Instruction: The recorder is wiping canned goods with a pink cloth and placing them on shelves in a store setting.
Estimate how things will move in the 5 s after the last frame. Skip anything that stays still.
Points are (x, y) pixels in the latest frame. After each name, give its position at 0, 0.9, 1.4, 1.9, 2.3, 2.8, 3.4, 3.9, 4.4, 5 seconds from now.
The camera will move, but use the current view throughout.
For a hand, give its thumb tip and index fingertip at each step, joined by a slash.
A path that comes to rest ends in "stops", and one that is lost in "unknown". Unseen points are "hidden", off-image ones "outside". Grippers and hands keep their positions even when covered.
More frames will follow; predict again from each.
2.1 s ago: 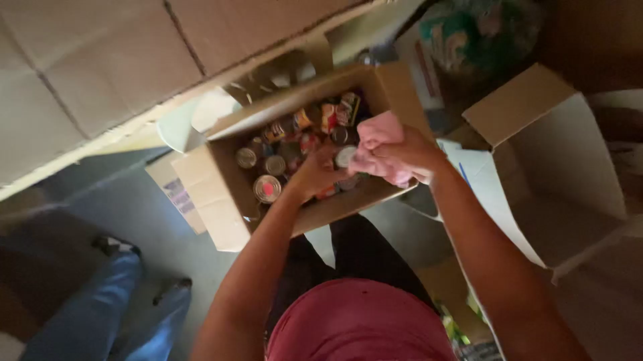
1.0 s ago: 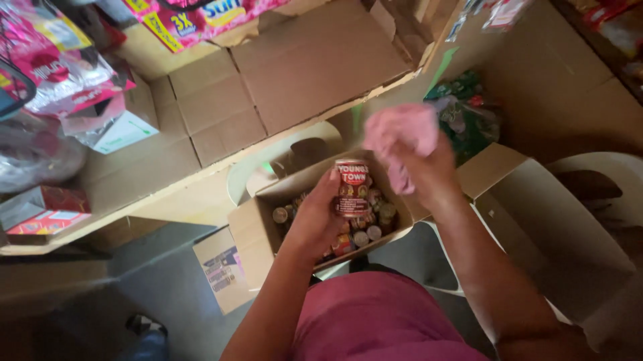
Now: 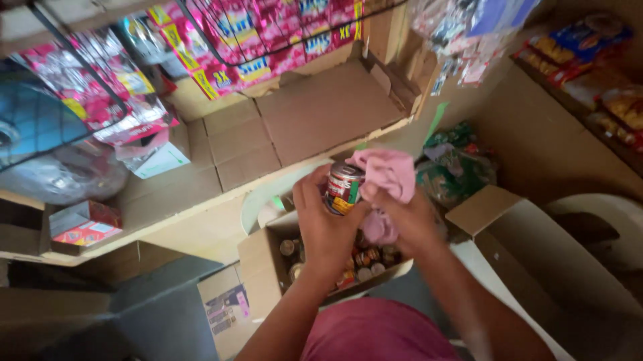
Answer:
pink cloth: (385, 186) outside outside outside outside outside (372, 131) (365, 223) (362, 234) (369, 173)
red Young's Town can: (343, 189) outside outside outside outside hidden hidden hidden hidden hidden
left hand: (369, 204)/(330, 168) outside unknown
right hand: (369, 185)/(369, 157) outside outside outside outside outside (361, 151)/(358, 128) (372, 225)/(367, 218) (365, 232)/(367, 228) (356, 178)/(352, 176)

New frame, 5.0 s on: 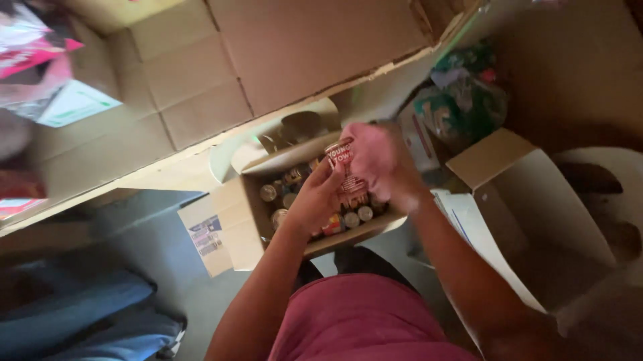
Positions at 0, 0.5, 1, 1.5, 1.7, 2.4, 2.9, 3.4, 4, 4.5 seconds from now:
pink cloth: (370, 155) (351, 190) (385, 170) (468, 86) hidden hidden hidden hidden hidden (355, 62)
red Young's Town can: (345, 168) (309, 184) (323, 208) hidden hidden hidden hidden hidden hidden hidden
left hand: (340, 166)/(349, 150) (306, 163)/(310, 138) (327, 181)/(307, 135) (295, 209)/(187, 85) unknown
right hand: (352, 165)/(347, 154) (342, 196)/(333, 163) (371, 173)/(373, 144) (396, 135)/outside unknown

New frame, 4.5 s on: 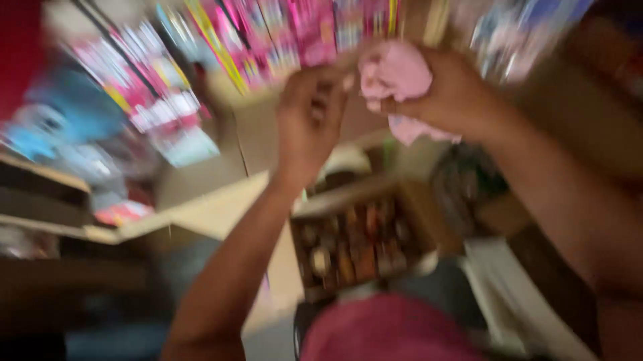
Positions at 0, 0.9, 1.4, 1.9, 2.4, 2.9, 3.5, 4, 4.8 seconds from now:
pink cloth: (396, 76) (411, 222) (392, 206) (404, 204) (390, 183) (409, 178) outside outside outside
green and yellow sardine can: hidden hidden hidden (376, 207) (360, 187) (366, 181) outside outside outside
left hand: (340, 88)/(337, 75) (373, 226)/(372, 223) (393, 210)/(387, 205) (373, 210)/(370, 208) (359, 184)/(345, 170) (372, 177)/(356, 147) (290, 57)/outside outside outside
right hand: (382, 109)/(380, 64) (403, 224)/(406, 221) (383, 209)/(388, 205) (393, 192)/(390, 191) (386, 164)/(380, 160) (402, 158)/(384, 149) (337, 33)/outside outside outside

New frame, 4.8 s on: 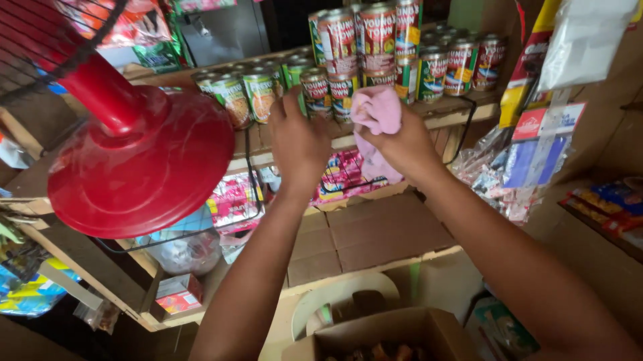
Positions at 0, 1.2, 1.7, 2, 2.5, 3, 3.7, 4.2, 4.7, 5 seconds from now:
pink cloth: (377, 114) outside (418, 340) (410, 317) (411, 273) (403, 267) (356, 247) (314, 227) (290, 218) (289, 221)
short red and yellow can: hidden hidden (404, 341) (404, 316) (385, 279) (369, 267) (320, 234) (294, 212) (274, 204) (271, 204)
left hand: (319, 115)/(297, 87) outside outside (418, 335)/(414, 334) (385, 290)/(400, 288) (389, 291)/(364, 268) (340, 257)/(316, 239) (302, 230)/(285, 214) (281, 226)/(272, 215) (281, 230)/(271, 215)
right hand: (358, 131)/(361, 101) outside/(399, 349) (412, 336)/(409, 340) (408, 327)/(405, 318) (396, 283)/(393, 265) (396, 264)/(392, 254) (347, 254)/(349, 238) (308, 235)/(305, 221) (287, 225)/(284, 215) (284, 228)/(281, 222)

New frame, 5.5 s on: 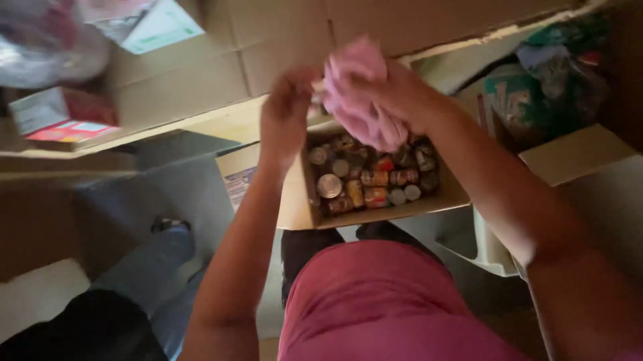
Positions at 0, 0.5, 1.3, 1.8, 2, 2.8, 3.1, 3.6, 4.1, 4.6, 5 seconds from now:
pink cloth: (362, 92) (383, 169) (385, 152) (402, 183) (392, 173) (428, 223) (450, 191) (496, 149) (515, 123) (515, 131) (479, 153)
blue Angel evaporated milk can: (330, 187) (345, 180) (376, 167) (378, 161) (368, 153) (418, 191) (427, 189) (480, 189) (499, 174) (484, 116) (450, 155)
left hand: (306, 84)/(309, 70) (343, 181)/(333, 168) (394, 176)/(377, 143) (398, 151)/(368, 140) (380, 148)/(375, 144) (387, 188)/(393, 163) (396, 174)/(427, 177) (465, 179)/(456, 160) (490, 162)/(467, 141) (438, 113)/(432, 99) (420, 120)/(466, 115)
right hand: (347, 95)/(338, 78) (371, 165)/(371, 160) (377, 144)/(370, 145) (409, 157)/(396, 148) (396, 159)/(391, 142) (453, 164)/(423, 155) (450, 176)/(445, 154) (481, 113)/(473, 127) (504, 111)/(488, 109) (476, 131)/(530, 61) (490, 130)/(472, 109)

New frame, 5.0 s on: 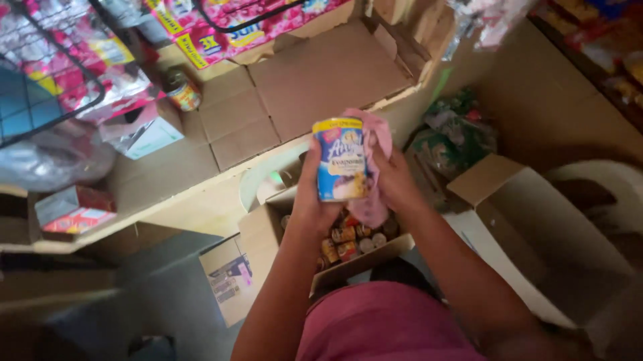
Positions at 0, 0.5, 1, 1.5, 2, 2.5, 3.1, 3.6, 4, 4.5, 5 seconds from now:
pink cloth: (374, 160) (342, 149) (378, 107) (367, 72) (364, 75) (358, 92) (348, 208) (307, 212) (310, 201) (317, 177) (299, 182)
blue Angel evaporated milk can: (340, 159) (315, 168) (315, 84) (344, 18) outside hidden hidden hidden hidden hidden (320, 28)
orange-labelled can: hidden hidden hidden hidden hidden hidden (306, 224) (302, 216) (297, 207) (292, 185) hidden
left hand: (309, 141)/(344, 134) (316, 154)/(299, 141) (327, 90)/(298, 62) (356, 49)/(316, 12) (356, 30)/(344, 15) (343, 75)/(346, 63) (292, 224)/(290, 217) (299, 225)/(292, 218) (309, 214)/(297, 198) (281, 174)/(288, 172) (273, 153)/(305, 157)
right hand: (369, 141)/(359, 134) (327, 160)/(330, 140) (368, 101)/(366, 101) (358, 53)/(357, 57) (354, 38)/(354, 32) (352, 98)/(343, 93) (336, 202)/(336, 199) (304, 221)/(301, 211) (305, 212)/(299, 202) (306, 181)/(309, 167) (301, 213)/(293, 165)

